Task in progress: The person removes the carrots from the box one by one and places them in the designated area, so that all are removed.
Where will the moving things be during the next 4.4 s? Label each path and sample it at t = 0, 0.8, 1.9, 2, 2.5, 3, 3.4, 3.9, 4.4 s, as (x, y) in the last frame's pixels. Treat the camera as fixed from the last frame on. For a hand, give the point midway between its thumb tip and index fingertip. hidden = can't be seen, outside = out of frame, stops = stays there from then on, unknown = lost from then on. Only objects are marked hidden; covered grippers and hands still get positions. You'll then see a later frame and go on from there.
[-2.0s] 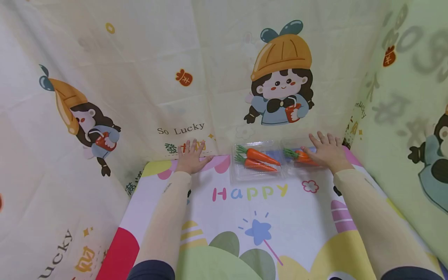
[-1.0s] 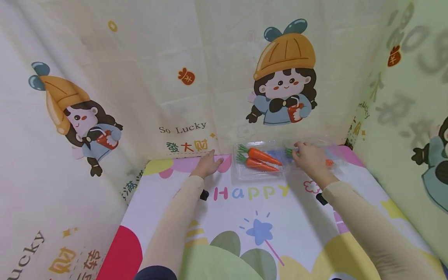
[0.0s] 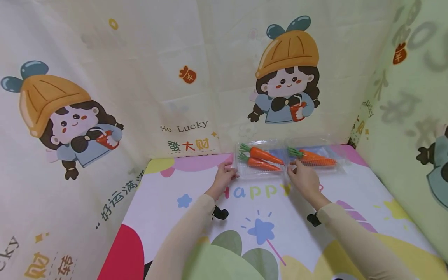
clear plastic clamshell box: (260, 161) (259, 166) (260, 179) (259, 182) (259, 189) (260, 194) (260, 194) (261, 194) (263, 202)
orange toy carrot: (263, 155) (261, 160) (262, 174) (263, 176) (262, 184) (264, 190) (264, 190) (264, 190) (266, 198)
orange toy carrot: (260, 164) (258, 169) (259, 184) (259, 186) (258, 195) (259, 200) (260, 200) (261, 200) (263, 208)
left hand: (234, 167) (232, 173) (231, 189) (231, 191) (229, 201) (231, 212) (232, 216) (231, 217) (228, 218)
right hand: (292, 167) (290, 173) (293, 191) (293, 194) (293, 205) (295, 212) (295, 213) (296, 213) (299, 222)

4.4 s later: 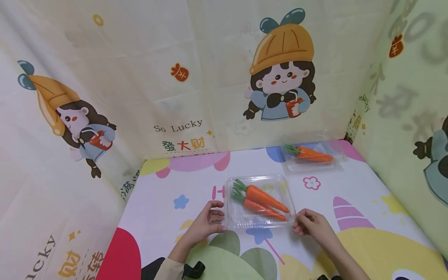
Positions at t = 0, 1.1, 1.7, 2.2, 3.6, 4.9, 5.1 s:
left hand: (224, 218) (225, 221) (222, 200) (222, 181) (223, 175) (222, 203) (224, 207)
right hand: (296, 220) (300, 220) (301, 221) (301, 222) (301, 223) (293, 193) (281, 190)

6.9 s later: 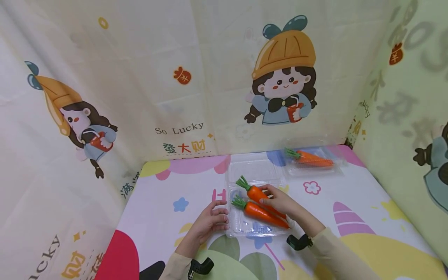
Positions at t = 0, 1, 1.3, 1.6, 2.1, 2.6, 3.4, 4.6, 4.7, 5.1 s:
orange toy carrot: (261, 197) (266, 192) (274, 191) (277, 192) (289, 194) (299, 197) (302, 204) (305, 207) stops
right hand: (259, 199) (267, 188) (274, 183) (279, 183) (290, 185) (300, 189) (304, 195) (306, 195) (307, 194) (307, 189)

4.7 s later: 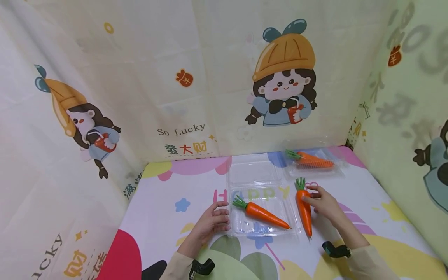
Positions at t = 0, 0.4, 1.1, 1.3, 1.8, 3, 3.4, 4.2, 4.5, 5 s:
orange toy carrot: (262, 213) (262, 213) (262, 213) (262, 213) (262, 213) (261, 213) (261, 213) (261, 212) (258, 209) (264, 199)
right hand: (307, 194) (307, 189) (288, 187) (282, 190) (271, 198) (257, 215) (257, 215) (258, 212) (258, 209) (265, 195)

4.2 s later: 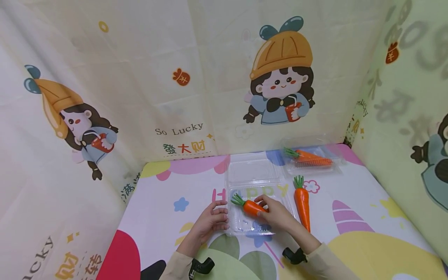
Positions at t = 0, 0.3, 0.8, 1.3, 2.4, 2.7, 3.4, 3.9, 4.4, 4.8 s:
clear plastic clamshell box: (260, 200) (260, 200) (260, 200) (260, 200) (260, 200) (260, 200) (260, 200) (259, 199) (249, 199) (244, 199)
orange toy carrot: (259, 211) (256, 208) (263, 198) (267, 193) (305, 197) (315, 200) (316, 206) stops
left hand: (226, 212) (226, 212) (226, 212) (226, 212) (228, 213) (228, 212) (229, 211) (226, 210) (217, 211) (213, 210)
right hand: (256, 211) (256, 208) (263, 194) (269, 186) (309, 188) (319, 191) (320, 198) (324, 192) (328, 178) (337, 161)

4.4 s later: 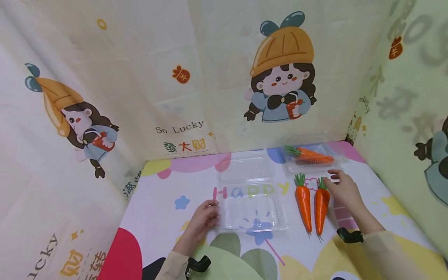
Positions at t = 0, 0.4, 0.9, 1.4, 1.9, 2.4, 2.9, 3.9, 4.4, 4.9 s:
clear plastic clamshell box: (250, 197) (244, 198) (245, 198) (245, 198) (243, 197) (226, 199) (214, 198) (193, 196) stops
clear plastic box of carrots: (312, 155) (311, 154) (310, 155) (301, 156) (294, 158) (284, 160) (271, 163) (256, 170) stops
left hand: (218, 209) (213, 208) (229, 202) (265, 230) (262, 235) (246, 237) (230, 234) (201, 226) (210, 211) (231, 189)
right hand: (330, 176) (339, 159) (334, 159) (323, 161) (314, 163) (305, 165) (290, 170) (275, 181) (274, 181) (281, 176)

